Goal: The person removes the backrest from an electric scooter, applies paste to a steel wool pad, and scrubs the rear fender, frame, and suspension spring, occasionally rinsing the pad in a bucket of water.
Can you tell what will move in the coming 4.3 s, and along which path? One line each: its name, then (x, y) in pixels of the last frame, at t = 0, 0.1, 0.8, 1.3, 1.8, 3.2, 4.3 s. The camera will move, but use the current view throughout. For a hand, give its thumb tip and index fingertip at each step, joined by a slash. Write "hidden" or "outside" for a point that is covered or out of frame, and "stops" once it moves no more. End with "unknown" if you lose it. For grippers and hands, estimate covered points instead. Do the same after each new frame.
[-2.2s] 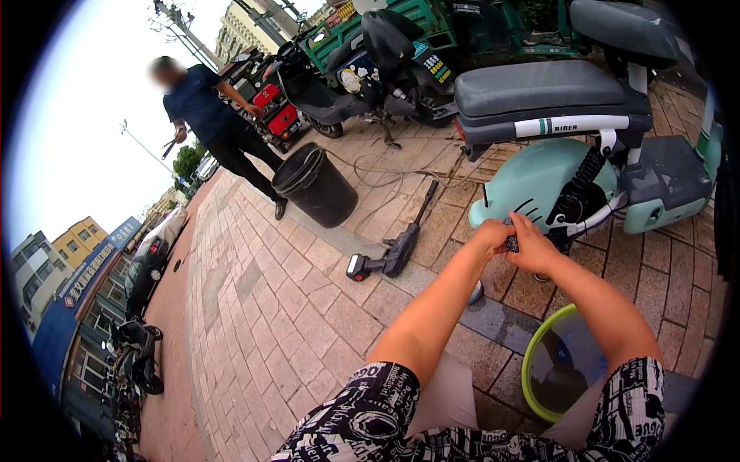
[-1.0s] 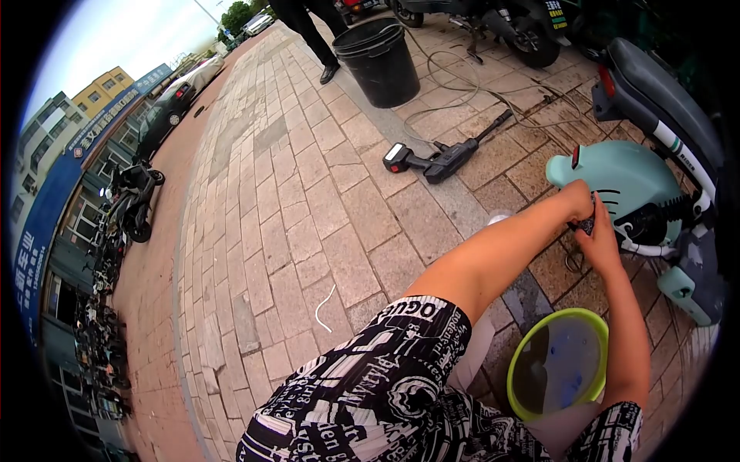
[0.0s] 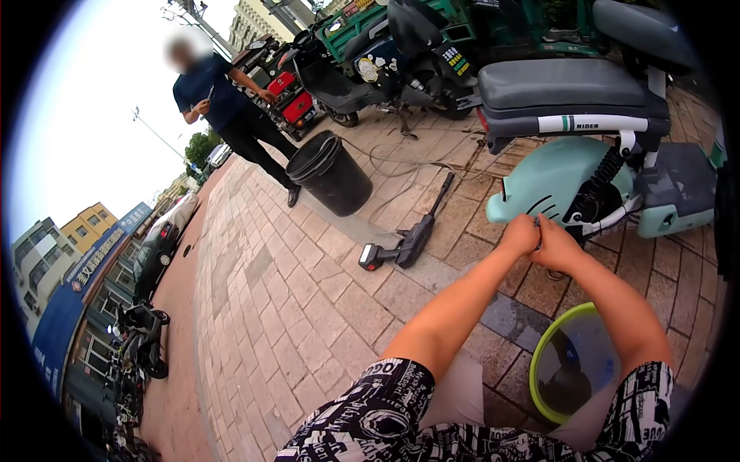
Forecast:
steel wool pad: (536, 229) (536, 228) (536, 223) (535, 225) (537, 230) hidden (538, 263)
left hand: (539, 225)/(531, 232) (539, 225)/(531, 231) (539, 223)/(532, 231) (540, 223)/(532, 231) (539, 230)/(530, 235) (541, 238)/(533, 245) (538, 244)/(530, 247)
right hand: (530, 256)/(542, 213) (529, 256)/(541, 213) (524, 257)/(540, 219) (523, 260)/(540, 222) (522, 263)/(536, 228) (530, 273)/(539, 241) (543, 273)/(542, 242)

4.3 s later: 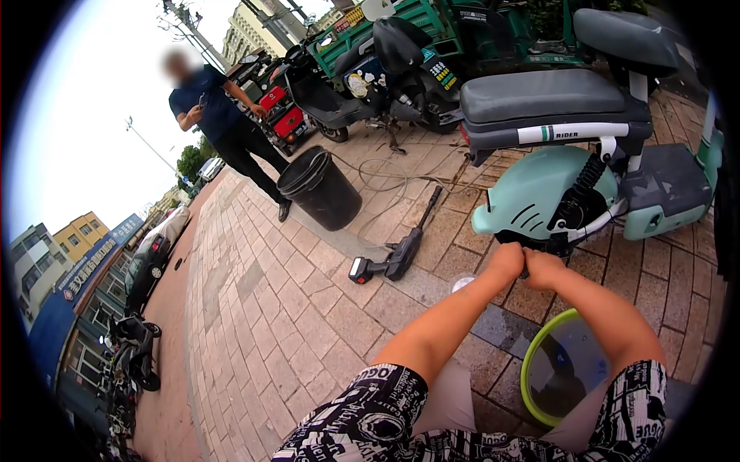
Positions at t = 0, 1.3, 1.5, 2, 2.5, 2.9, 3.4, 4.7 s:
steel wool pad: (524, 270) (525, 269) (528, 265) (531, 255) (551, 275) (584, 309) hidden (571, 338)
left hand: (523, 252)/(515, 256) (525, 254)/(516, 253) (529, 254)/(520, 255) (537, 259)/(530, 254) (552, 280)/(550, 284) (549, 373)/(568, 364) (545, 387)/(561, 366) (520, 375)/(511, 370)
right hand: (529, 280)/(527, 250) (530, 284)/(530, 248) (530, 285)/(533, 245) (533, 283)/(537, 238) (559, 294)/(553, 269) (591, 322)/(581, 302) (587, 359)/(572, 339) (572, 340)/(576, 335)

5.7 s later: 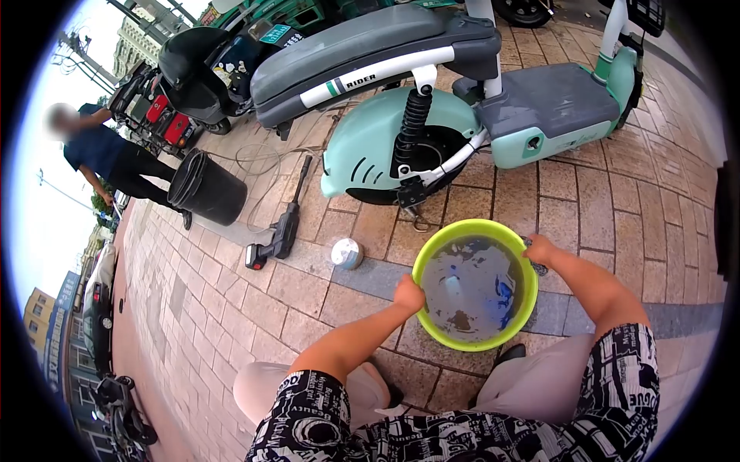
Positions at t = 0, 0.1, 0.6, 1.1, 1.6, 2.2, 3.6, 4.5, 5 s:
steel wool pad: (538, 264) (543, 257) (572, 219) (567, 204) (531, 223) (552, 229) (529, 89) hidden hidden
lime green plastic basin: (474, 284) (481, 279) (520, 248) (527, 245) stops
left hand: (418, 288)/(409, 281) (423, 285)/(414, 277) (466, 257)/(458, 249) (475, 257)/(466, 250) (399, 163)/(381, 151) (417, 132)/(397, 104) (408, 143)/(397, 107) (393, 186)/(391, 159) (360, 176)/(358, 161)
right hand: (521, 255)/(526, 242) (527, 249)/(529, 237) (562, 212)/(564, 197) (566, 211)/(568, 197) (534, 227)/(535, 209) (553, 226)/(553, 220) (524, 97)/(526, 60) (216, 41)/(217, 28) (197, 42)/(205, 28)

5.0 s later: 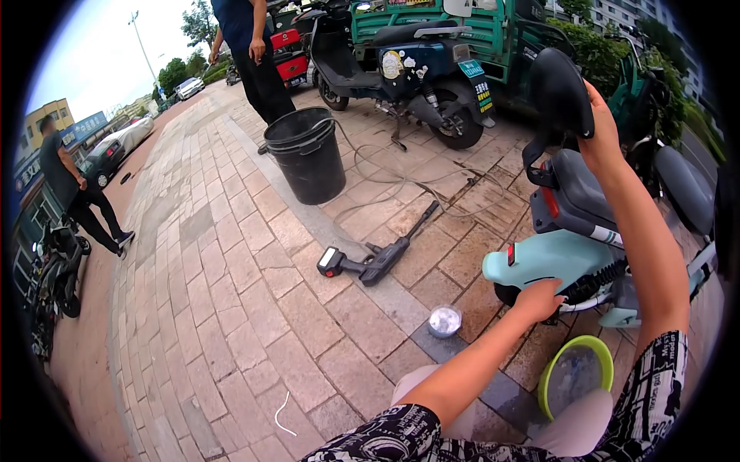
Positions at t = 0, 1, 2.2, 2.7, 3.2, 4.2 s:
steel wool pad: hidden hidden (642, 213) (645, 241) (640, 253) hidden
left hand: (561, 298)/(558, 282) (553, 291)/(547, 274) (580, 275)/(577, 259) (612, 285)/(612, 258) (605, 288)/(611, 261) (604, 286)/(610, 262)
right hand: (572, 88)/(568, 75) (557, 70)/(553, 57) (634, 222)/(644, 192) (634, 258)/(643, 239) (642, 266)/(642, 245) (648, 274)/(648, 252)

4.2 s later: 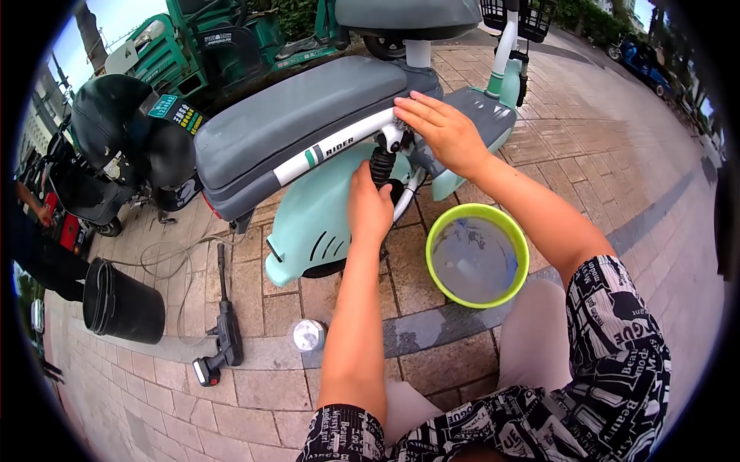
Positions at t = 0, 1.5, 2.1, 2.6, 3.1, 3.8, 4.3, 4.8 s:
steel wool pad: hidden (314, 174) (395, 129) (368, 142) (387, 127) (418, 114) (424, 108) (381, 133)
right hand: (421, 131)/(393, 113) (335, 164)/(311, 162) (400, 130)/(381, 126) (385, 138)/(366, 134) (404, 128)/(388, 120) (420, 120)/(402, 112) (414, 118)/(401, 104) (376, 141)/(360, 135)

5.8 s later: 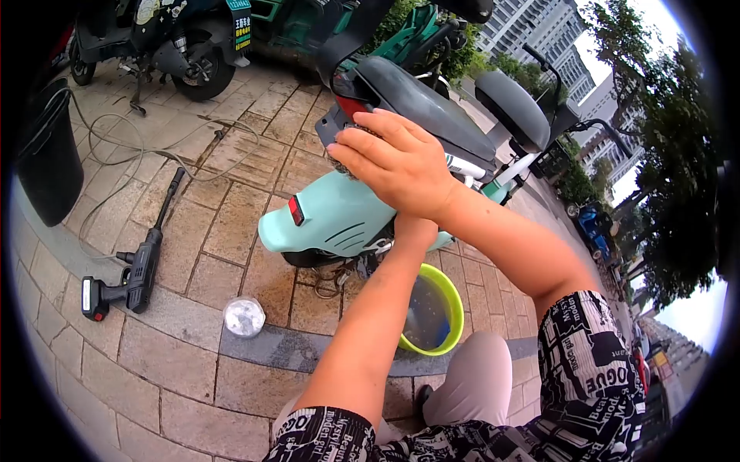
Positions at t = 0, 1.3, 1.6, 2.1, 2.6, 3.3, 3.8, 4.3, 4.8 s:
steel wool pad: (343, 162) (389, 99) (379, 81) (426, 145) (490, 192) (421, 312) (457, 271) (443, 153) (440, 150)
left hand: (445, 201)/(437, 181) (431, 219)/(423, 199) (429, 218)/(423, 198) (429, 218)/(424, 195) (431, 214)/(426, 195) (433, 207)/(430, 191) (433, 211)/(432, 192) stops
right hand: (360, 163)/(339, 149) (381, 106)/(373, 81) (379, 96)/(371, 71) (426, 162)/(431, 136) (486, 207)/(489, 189) (418, 322)/(414, 307) (453, 278)/(457, 265) (449, 162)/(448, 156) (441, 163)/(438, 159)

